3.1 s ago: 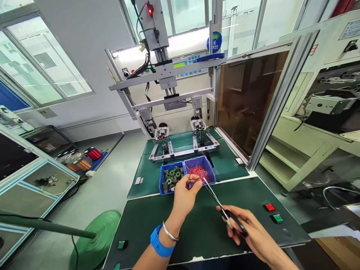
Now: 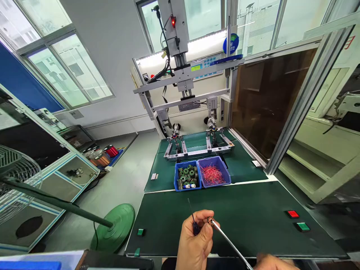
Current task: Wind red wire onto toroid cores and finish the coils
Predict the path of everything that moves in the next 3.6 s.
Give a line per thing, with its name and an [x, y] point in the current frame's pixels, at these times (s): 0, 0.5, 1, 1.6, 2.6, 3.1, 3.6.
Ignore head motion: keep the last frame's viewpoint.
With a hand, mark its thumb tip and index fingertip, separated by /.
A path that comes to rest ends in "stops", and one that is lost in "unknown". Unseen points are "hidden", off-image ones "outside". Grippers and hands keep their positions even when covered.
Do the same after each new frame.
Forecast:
small wire-wound toroid coil: [210, 221] [211, 222] [213, 223] [226, 232] [226, 235] [225, 234] [221, 231]
blue-handled hook tool: [195, 224] [195, 224] [197, 223] [206, 230] [203, 237] [202, 236] [202, 230]
left hand: [208, 222]/[210, 214] [209, 224]/[210, 217] [213, 227]/[212, 218] [232, 241]/[223, 226] [226, 240]/[215, 219] [226, 237]/[214, 218] [224, 236]/[210, 213]

